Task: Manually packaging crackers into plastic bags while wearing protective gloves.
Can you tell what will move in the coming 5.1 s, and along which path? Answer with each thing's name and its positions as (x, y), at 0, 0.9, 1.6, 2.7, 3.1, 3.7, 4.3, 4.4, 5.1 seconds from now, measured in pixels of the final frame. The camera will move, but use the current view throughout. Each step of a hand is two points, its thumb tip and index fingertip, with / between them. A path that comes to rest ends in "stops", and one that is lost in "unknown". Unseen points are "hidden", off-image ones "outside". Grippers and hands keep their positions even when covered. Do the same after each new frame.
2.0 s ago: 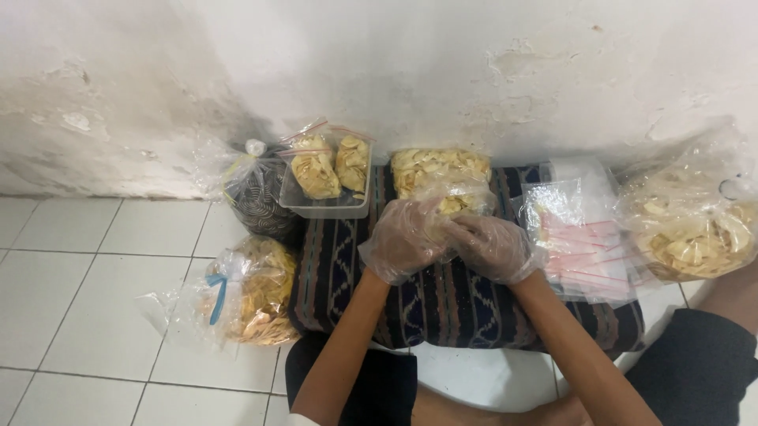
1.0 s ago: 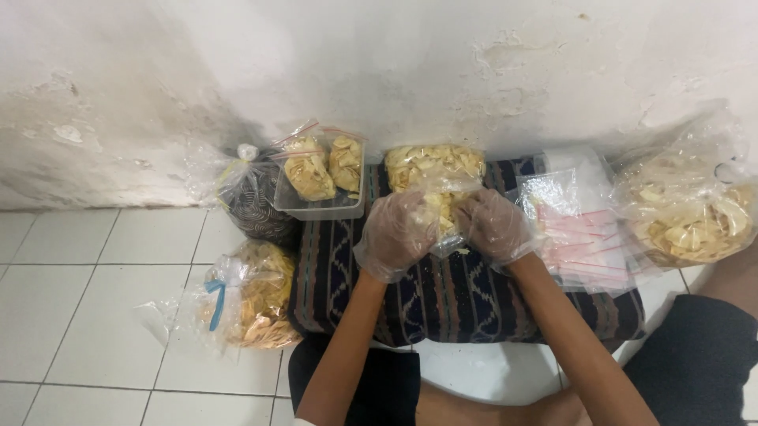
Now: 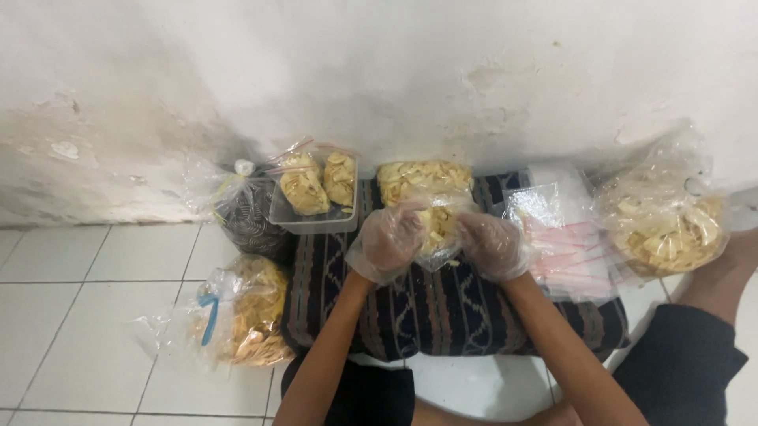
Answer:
small clear zip bag of crackers: (436, 232) (432, 239) (435, 239) (434, 228) (433, 222) (432, 224) (427, 223) (424, 215) (419, 218)
left hand: (427, 229)/(429, 204) (434, 247)/(425, 231) (436, 268)/(442, 220) (442, 252)/(442, 200) (436, 221)/(425, 197) (435, 222)/(424, 207) (429, 213)/(415, 203) (424, 216)/(416, 188) (415, 216)/(400, 200)
right hand: (458, 225)/(458, 219) (449, 245)/(447, 236) (472, 219)/(474, 229) (448, 234)/(447, 228) (446, 224)/(450, 208) (440, 231)/(444, 204) (439, 231)/(440, 203) (439, 230)/(439, 203) (414, 212)/(415, 190)

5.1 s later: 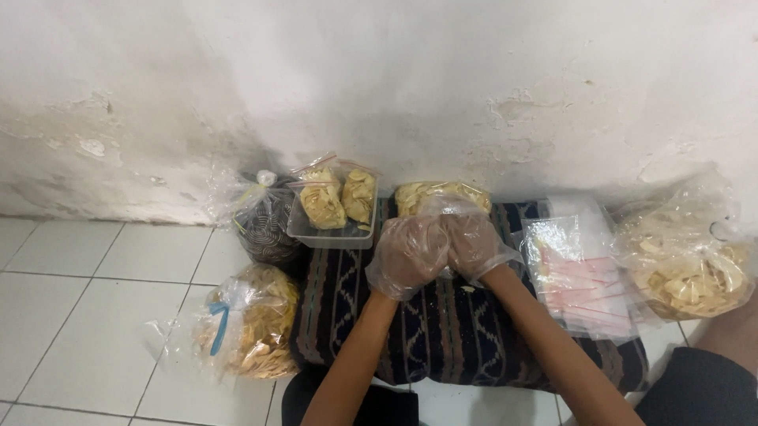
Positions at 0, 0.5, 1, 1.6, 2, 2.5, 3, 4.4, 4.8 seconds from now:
small clear zip bag of crackers: (441, 243) (438, 241) (441, 245) (451, 246) (452, 246) (450, 247) (451, 250) (449, 249) (456, 246)
left hand: (437, 241)/(422, 223) (447, 240)/(426, 228) (444, 241)/(423, 226) (462, 252)/(444, 227) (461, 243)/(446, 226) (461, 241)/(443, 245) (459, 235)/(447, 237) (455, 243)/(446, 224) (463, 253)/(447, 222)
right hand: (432, 235)/(435, 213) (424, 221)/(428, 203) (431, 229)/(437, 215) (462, 240)/(469, 241) (455, 245)/(460, 242) (448, 244)/(454, 240) (453, 247)/(457, 244) (454, 249)/(462, 252) (469, 238)/(470, 236)

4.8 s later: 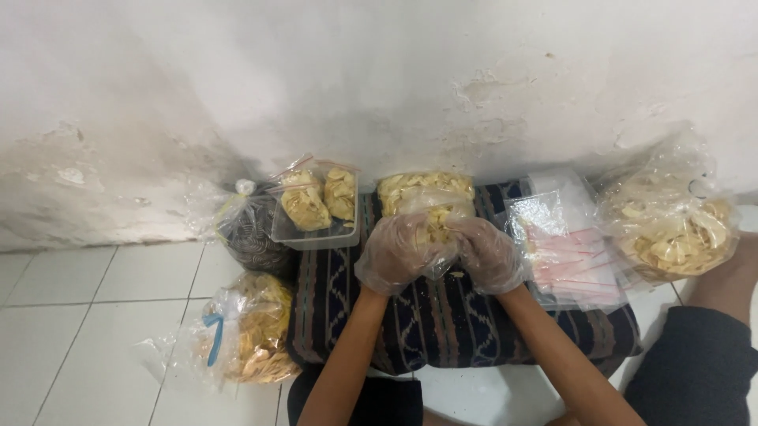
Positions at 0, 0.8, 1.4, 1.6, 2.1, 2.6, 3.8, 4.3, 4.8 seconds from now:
left hand: (441, 243)/(423, 214) (434, 234)/(428, 214) (439, 240)/(424, 214) (438, 252)/(423, 222) (425, 250)/(418, 223) (409, 230)/(411, 225) (445, 263)/(433, 218) (442, 254)/(427, 225) (444, 233)/(414, 221)
right hand: (447, 227)/(448, 225) (446, 240)/(441, 234) (445, 242)/(437, 232) (460, 235)/(454, 230) (469, 233)/(467, 236) (457, 218)/(469, 224) (425, 257)/(427, 248) (434, 241)/(439, 239) (441, 237)/(441, 239)

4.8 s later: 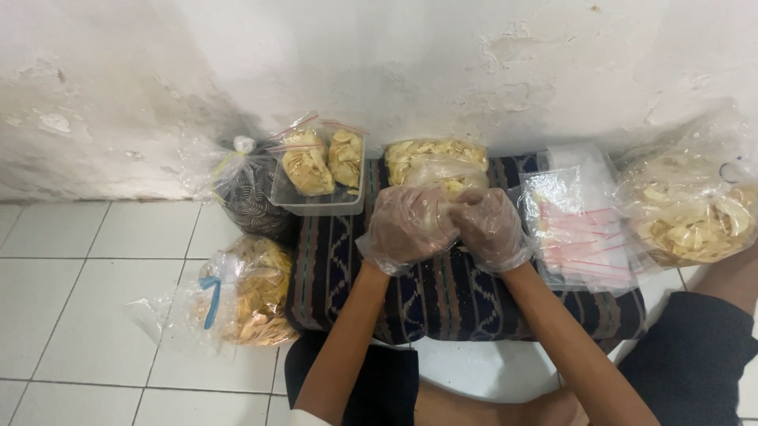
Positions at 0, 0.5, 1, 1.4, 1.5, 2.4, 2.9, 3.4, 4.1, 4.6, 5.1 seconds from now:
left hand: (457, 207)/(426, 192) (452, 215)/(430, 197) (441, 207)/(431, 185) (443, 210)/(429, 190) (444, 210)/(429, 186) (445, 200)/(424, 182) (442, 210)/(430, 185) (441, 217)/(433, 190) (442, 212)/(430, 192) stops
right hand: (450, 210)/(449, 212) (459, 197)/(454, 199) (450, 205)/(453, 190) (455, 202)/(466, 196) (445, 212)/(453, 202) (470, 193)/(470, 187) (469, 202)/(473, 200) (458, 208)/(465, 207) (453, 208)/(454, 210) (454, 212)/(455, 207) (459, 206)/(461, 210)

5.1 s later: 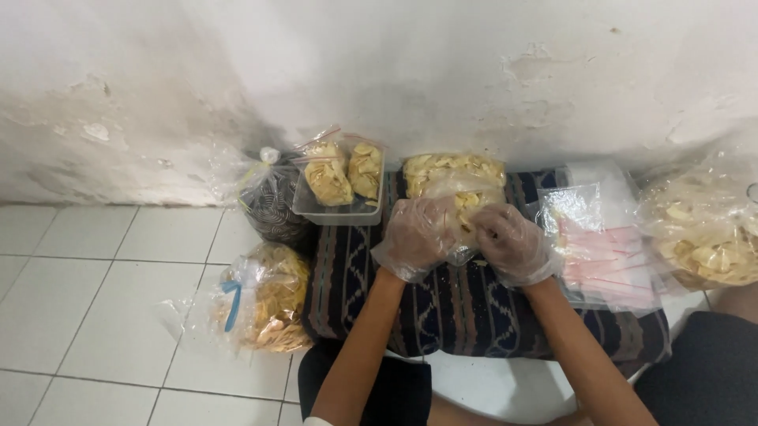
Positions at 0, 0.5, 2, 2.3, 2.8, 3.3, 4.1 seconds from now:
left hand: (459, 225)/(444, 210) (458, 222)/(448, 208) (466, 223)/(452, 214) (466, 228)/(454, 213) (449, 226)/(433, 205) (451, 238)/(420, 194) (449, 218)/(444, 208)
right hand: (476, 220)/(478, 224) (466, 223)/(475, 225) (465, 220)/(464, 214) (462, 220)/(462, 214) (507, 210)/(492, 213) (468, 221)/(476, 214) (462, 227)/(480, 214)

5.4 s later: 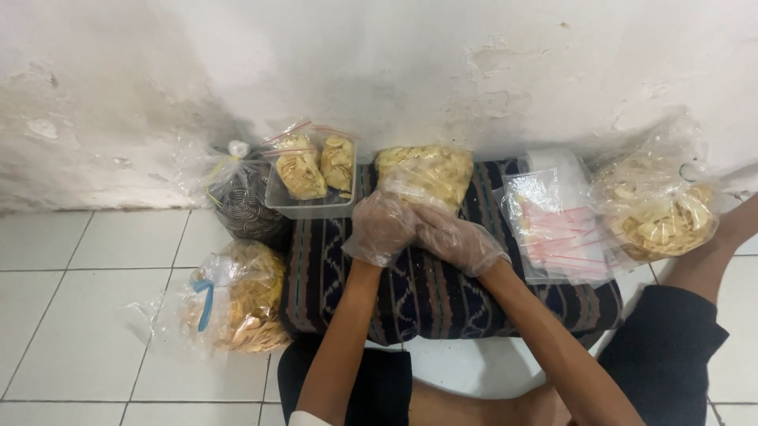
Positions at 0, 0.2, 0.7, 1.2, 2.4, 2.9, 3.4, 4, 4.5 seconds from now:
small clear zip bag of crackers: (406, 218) (411, 217) hidden hidden hidden hidden (410, 225) (425, 218) (418, 218)
left hand: (411, 203)/(398, 212) (407, 202)/(394, 213) (401, 194)/(392, 204) (411, 196)/(392, 197) (402, 200)/(392, 190) (413, 210)/(400, 198) (424, 215)/(409, 193) (429, 224)/(413, 189) (437, 236)/(418, 188)
right hand: (419, 226)/(414, 218) (427, 220)/(423, 211) (392, 196)/(397, 185) (391, 186)/(394, 176) (413, 187)/(411, 175) (428, 220)/(424, 207) (440, 243)/(429, 220) (436, 208)/(438, 202) (430, 199)/(430, 196)

